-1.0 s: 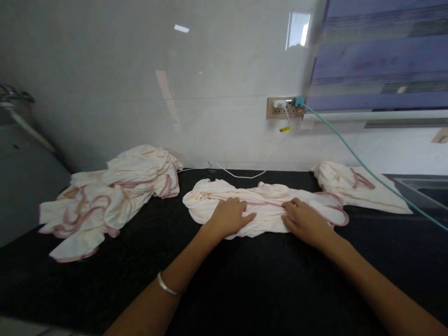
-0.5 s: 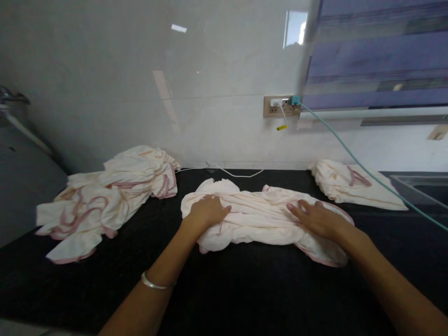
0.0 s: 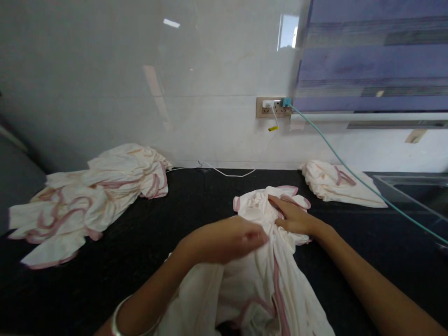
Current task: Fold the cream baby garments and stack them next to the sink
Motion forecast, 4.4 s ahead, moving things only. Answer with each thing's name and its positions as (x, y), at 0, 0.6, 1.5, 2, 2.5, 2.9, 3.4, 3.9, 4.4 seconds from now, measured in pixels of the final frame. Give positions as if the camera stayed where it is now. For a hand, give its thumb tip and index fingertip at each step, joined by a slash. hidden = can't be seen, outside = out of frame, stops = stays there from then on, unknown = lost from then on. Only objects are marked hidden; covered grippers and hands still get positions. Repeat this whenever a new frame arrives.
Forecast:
cream baby shirt with pink trim: (260, 273) (246, 263) (244, 295) outside outside (244, 308) outside outside (249, 334)
left hand: (262, 233)/(260, 234) (224, 189)/(221, 192) (185, 333)/(174, 334) unknown
right hand: (278, 222)/(267, 200) (288, 210)/(289, 200) outside (355, 290)/(344, 291) outside outside outside outside/(290, 298) (306, 333)/(303, 327)

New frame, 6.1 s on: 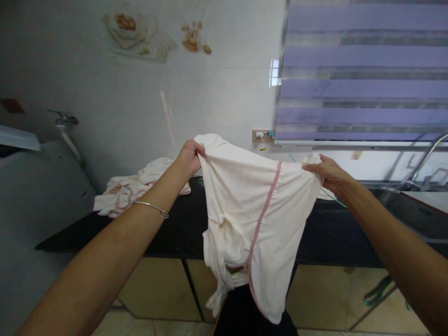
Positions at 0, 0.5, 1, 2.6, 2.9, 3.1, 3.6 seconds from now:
cream baby shirt with pink trim: (255, 219) (250, 169) (254, 214) (248, 208) (265, 211) (248, 231) (250, 232)
right hand: (301, 168)/(304, 160) (321, 113)/(314, 118) (277, 222)/(280, 221) (248, 145)/(234, 154) unknown

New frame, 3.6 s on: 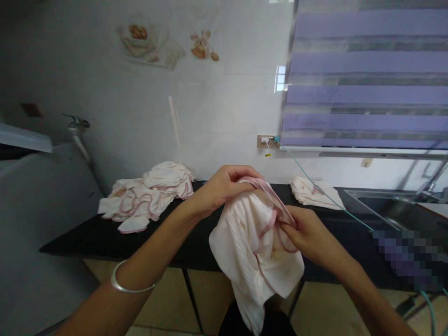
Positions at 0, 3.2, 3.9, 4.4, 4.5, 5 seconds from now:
cream baby shirt with pink trim: (255, 247) (260, 251) (253, 247) (252, 251) (251, 247) (250, 239)
left hand: (261, 188)/(261, 185) (219, 154)/(211, 153) (231, 197)/(226, 196) (235, 188)/(228, 182) (236, 189)/(230, 189) (233, 200)/(230, 194)

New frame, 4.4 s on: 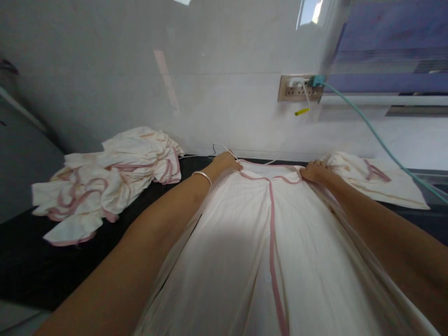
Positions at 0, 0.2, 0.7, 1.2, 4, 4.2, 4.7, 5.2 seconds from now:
cream baby shirt with pink trim: (266, 257) (266, 258) (264, 244) (263, 250) (257, 277) (252, 254) (263, 240) (263, 242)
left hand: (243, 168)/(233, 159) (243, 171)/(235, 169) (239, 186)/(236, 176) (237, 180)/(238, 172) (173, 183)/(197, 151) (188, 197)/(211, 177) (235, 174)/(236, 178) (212, 178)/(201, 179)
right hand: (302, 169)/(311, 164) (304, 173)/(312, 164) (295, 189)/(297, 179) (294, 184)/(298, 173) (268, 212)/(265, 205) (248, 173)/(247, 174) (240, 176)/(247, 182) unknown

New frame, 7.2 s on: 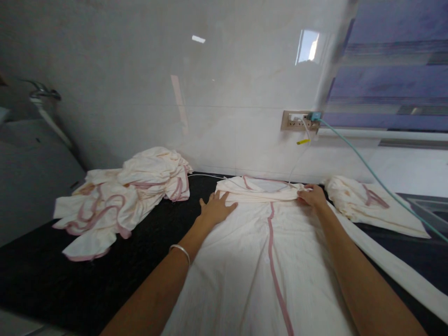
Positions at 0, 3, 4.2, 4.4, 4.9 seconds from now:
left hand: (237, 203)/(229, 193) (258, 201)/(259, 202) (226, 185)/(230, 175) (223, 189)/(226, 186) (224, 188)/(221, 181)
right hand: (298, 193)/(302, 189) (279, 217)/(276, 208) (303, 199)/(297, 194) (300, 201)/(298, 195) (300, 196)/(299, 196)

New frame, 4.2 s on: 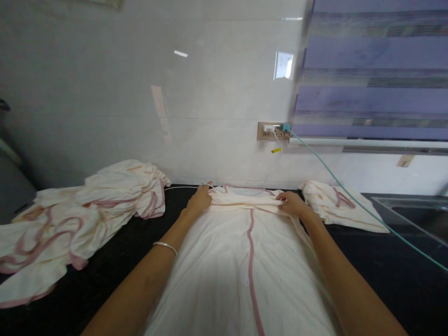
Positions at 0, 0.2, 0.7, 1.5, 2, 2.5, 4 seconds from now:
left hand: (205, 198)/(209, 186) (201, 202)/(206, 198) (202, 201)/(200, 194) (238, 215)/(232, 205) (230, 207)/(228, 203) (217, 193)/(216, 198) (200, 193)/(203, 193)
right hand: (282, 207)/(276, 202) (280, 209)/(278, 203) (279, 204)/(278, 203) (270, 212)/(269, 209) (266, 210)/(267, 211) unknown

